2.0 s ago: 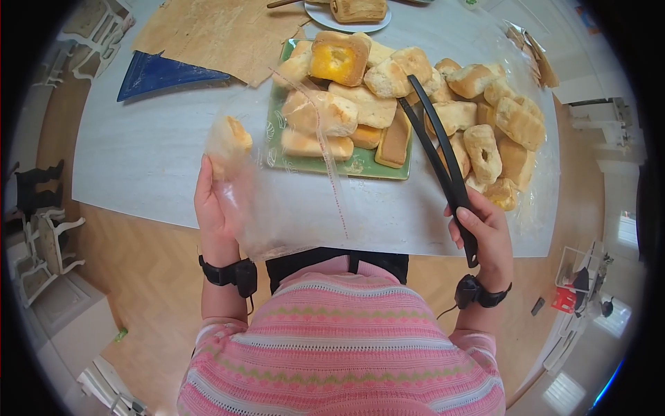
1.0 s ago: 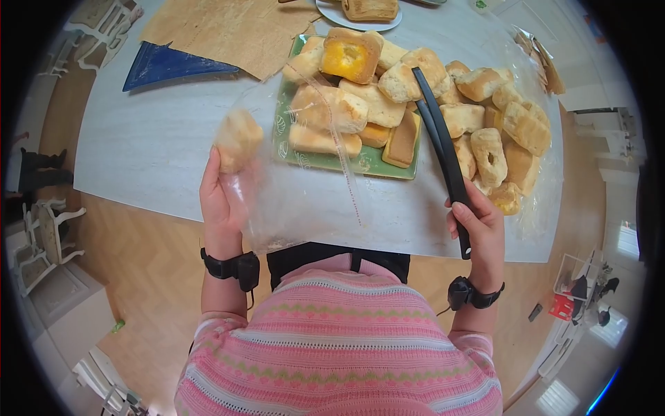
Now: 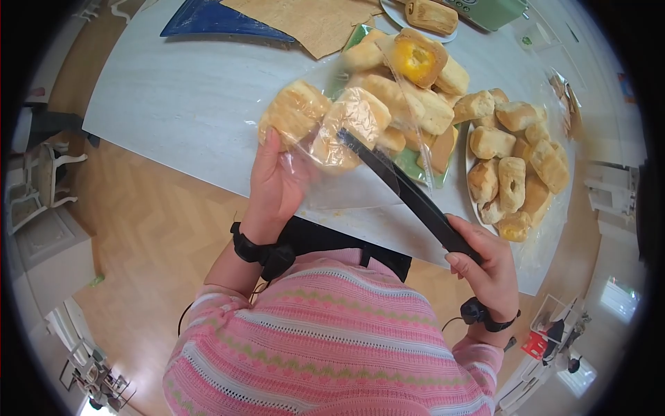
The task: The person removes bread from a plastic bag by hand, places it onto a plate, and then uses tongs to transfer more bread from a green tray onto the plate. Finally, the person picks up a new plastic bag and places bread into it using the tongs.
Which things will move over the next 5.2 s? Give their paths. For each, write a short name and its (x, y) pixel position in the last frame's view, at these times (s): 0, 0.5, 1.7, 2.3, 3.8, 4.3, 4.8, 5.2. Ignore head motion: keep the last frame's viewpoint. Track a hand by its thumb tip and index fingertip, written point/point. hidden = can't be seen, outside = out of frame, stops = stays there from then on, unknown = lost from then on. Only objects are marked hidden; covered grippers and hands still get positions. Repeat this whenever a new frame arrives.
black tongs: (410, 194) (437, 187) (481, 168) (445, 165) (397, 206) (405, 187) (521, 170) (556, 239)
clear plastic bag: (348, 130) (344, 124) (297, 113) (299, 116) (322, 141) (316, 130) (321, 142) (313, 144)
small bread roll: (293, 112) (294, 110) (240, 97) (246, 100) (282, 109) (277, 100) stops
pale bread roll: (350, 129) (328, 157) (265, 133) (268, 135) (304, 148) (298, 136) (276, 139) (264, 138)
oblong bread roll: (390, 100) (390, 100) (390, 100) (382, 99) (320, 189) (327, 179) (297, 181) (278, 177)
left hand: (266, 129)/(290, 106) (266, 125)/(301, 107) (220, 120)/(259, 101) (223, 121)/(263, 101) (257, 124)/(299, 111) (251, 121)/(299, 104) (244, 129)/(294, 110) (250, 128)/(290, 105)
right hand: (449, 259)/(451, 220) (479, 258)/(483, 216) (499, 236)/(506, 203) (470, 221)/(475, 191) (460, 247)/(454, 213) (462, 242)/(461, 203) (513, 245)/(522, 211) (544, 250)/(550, 241)

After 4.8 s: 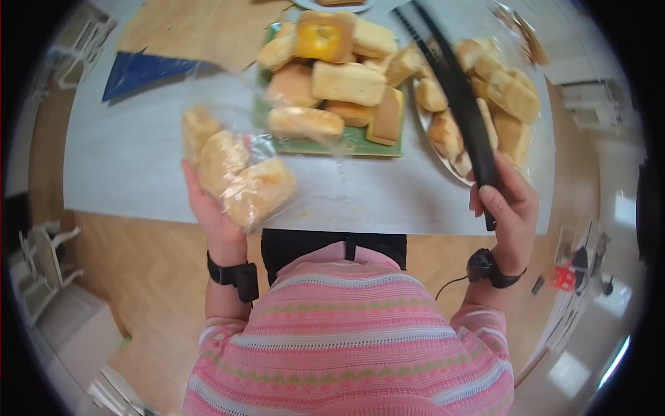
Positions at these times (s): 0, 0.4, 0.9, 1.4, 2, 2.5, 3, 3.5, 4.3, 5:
black tongs: (462, 104) (540, 169) (528, 140) (481, 93) (444, 78) (436, 68) (434, 71) (433, 73) (433, 80) (433, 80)
clear plastic bag: (255, 151) (249, 154) (262, 153) (257, 150) (258, 149) (262, 151) (266, 152) (271, 151) (270, 151) (297, 146)
small bread roll: (201, 130) (202, 128) (215, 125) (209, 128) (213, 128) (216, 128) (220, 128) (225, 126) (222, 129) (249, 157)
pale bread roll: (223, 161) (222, 162) (236, 159) (232, 163) (234, 161) (237, 163) (241, 164) (245, 162) (243, 164) (289, 176)
oblong bread roll: (259, 192) (240, 194) (247, 194) (253, 198) (255, 197) (258, 199) (260, 201) (264, 201) (268, 200) (339, 194)
left hand: (184, 164)/(218, 131) (187, 162)/(215, 128) (196, 157)/(226, 123) stops
right hand: (483, 190)/(485, 149) (534, 184)/(538, 173) (518, 176)/(530, 153) (479, 136)/(495, 114) (457, 130)/(471, 104) (443, 118)/(460, 94) (438, 108)/(451, 87) (439, 122)/(458, 88) (417, 171)/(442, 119) (391, 167)/(386, 150)

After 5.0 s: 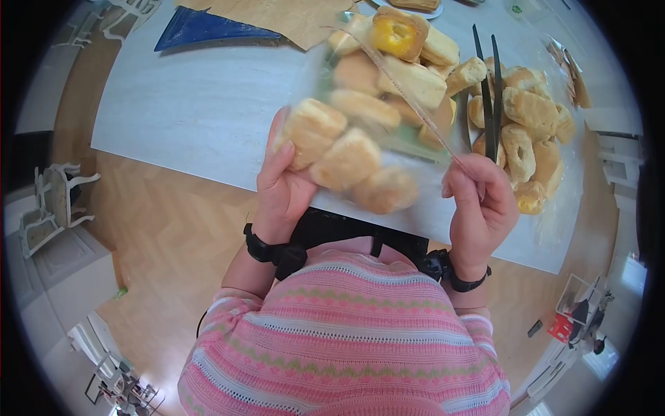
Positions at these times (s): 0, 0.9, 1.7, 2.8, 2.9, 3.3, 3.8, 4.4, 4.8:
clear plastic bag: (366, 130) (377, 169) (382, 192) (348, 189) (351, 189) (193, 23) (179, 14) (188, 9) (188, 9)
small bread roll: (310, 131) (335, 175) (336, 188) (319, 185) (323, 186) (165, 69) (179, 32) (185, 24) (185, 24)
pale bread roll: (346, 159) (375, 183) (377, 199) (353, 197) (354, 196) (194, 40) (186, 12) (190, 7) (190, 7)
oblong bread roll: (386, 189) (412, 187) (415, 205) (392, 208) (391, 207) (239, 13) outside outside outside
left hand: (284, 141)/(297, 110) (301, 149)/(321, 142) (296, 162)/(303, 166) (304, 164)/(296, 122) (312, 175)/(321, 163) (127, 44)/(139, 36) (150, 35)/(139, 36) outside (292, 28)/(293, 8)
right hand: (452, 171)/(451, 154) (471, 190)/(479, 164) (470, 208)/(466, 206) (405, 191)/(414, 187) (401, 186)/(408, 181) (430, 165)/(432, 162) (417, 170)/(417, 166) (442, 202)/(444, 199) (573, 221)/(575, 217)

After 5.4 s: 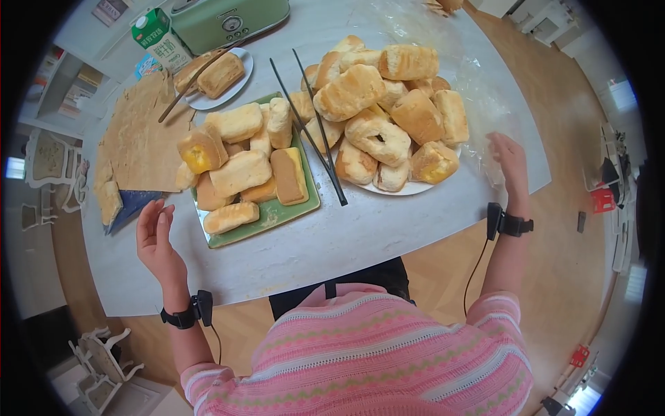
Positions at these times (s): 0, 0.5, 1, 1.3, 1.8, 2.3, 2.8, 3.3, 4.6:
black tongs: (315, 130) (315, 130) (315, 130) (315, 130) (315, 130) (315, 130) (315, 130) (315, 130) (336, 167)
clear plastic bag with crumbs: (483, 120) (345, 112) (204, 243) (209, 283) (217, 283) (200, 282) (187, 273) (211, 246) (214, 240)
left hand: (161, 217)/(154, 202) (282, 297)/(245, 203) (186, 295)/(197, 271) (194, 307)/(206, 299) (191, 292)/(180, 271) (223, 300)/(177, 260) (160, 284)/(134, 253) (155, 266)/(165, 256) (157, 265)/(166, 254)
right hand: (494, 139)/(491, 138) (390, 240)/(380, 217) (293, 283)/(280, 247) (250, 292)/(234, 264) (223, 301)/(221, 298) (212, 301)/(206, 297) (206, 303)/(199, 300) (211, 287)/(194, 275) (353, 234)/(351, 200)

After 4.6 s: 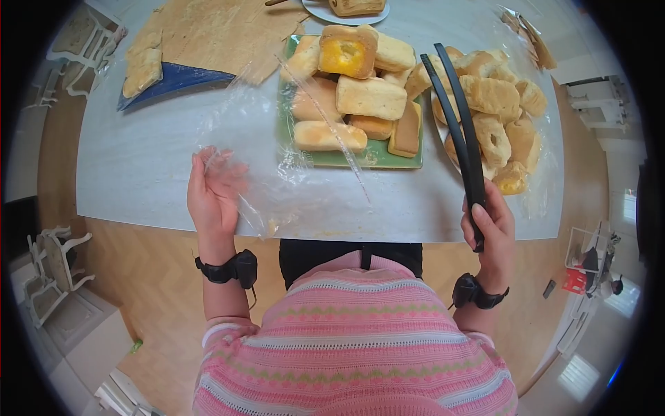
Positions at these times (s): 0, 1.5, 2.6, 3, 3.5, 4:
black tongs: (463, 144) (509, 175) (470, 181) (427, 188) (421, 199) (549, 178)
clear plastic bag with crumbs: (279, 156) (339, 152) (362, 163) (381, 167) (385, 173) (361, 163)
long golden bread roll: (490, 96) (483, 93) (402, 111) (349, 135) (344, 150) (293, 141)
left hand: (193, 160)/(211, 150) (243, 151)/(264, 141) (265, 150)/(289, 141) (321, 159)/(328, 137) (349, 172)/(342, 142) (278, 161)/(298, 136)
right hand: (477, 206)/(472, 177) (515, 227)/(516, 205) (494, 243)/(487, 215) (470, 247)/(458, 219) (469, 248)/(460, 222) (555, 229)/(552, 208)

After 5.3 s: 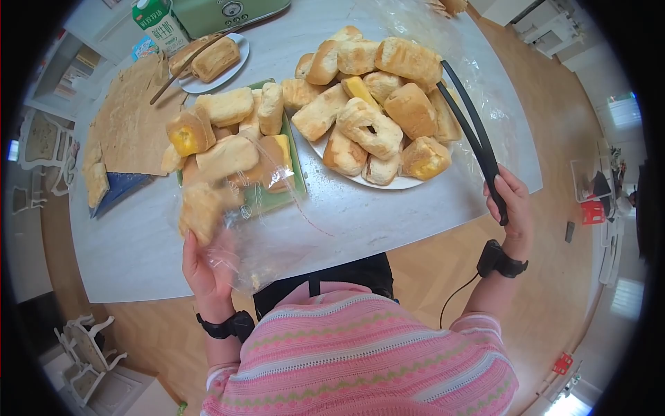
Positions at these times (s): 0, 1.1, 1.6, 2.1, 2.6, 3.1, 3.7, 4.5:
black tongs: (479, 140) (469, 139) (466, 136) (466, 133) (461, 128) (462, 129) (382, 190) (323, 234)
long golden bread roll: (201, 212) (208, 210) (208, 210) (208, 210) (209, 210) (208, 208) (199, 205) (220, 207)
long golden bread roll: (408, 62) (408, 62) (407, 62) (411, 62) (413, 65) (404, 59) (295, 165) (251, 242)
right hand: (497, 177)/(488, 162) (485, 175)/(477, 158) (481, 172)/(473, 156) (485, 175)/(480, 156) (479, 169)/(470, 155) (487, 187)/(471, 169) (435, 233)/(421, 213) (387, 247)/(380, 225)

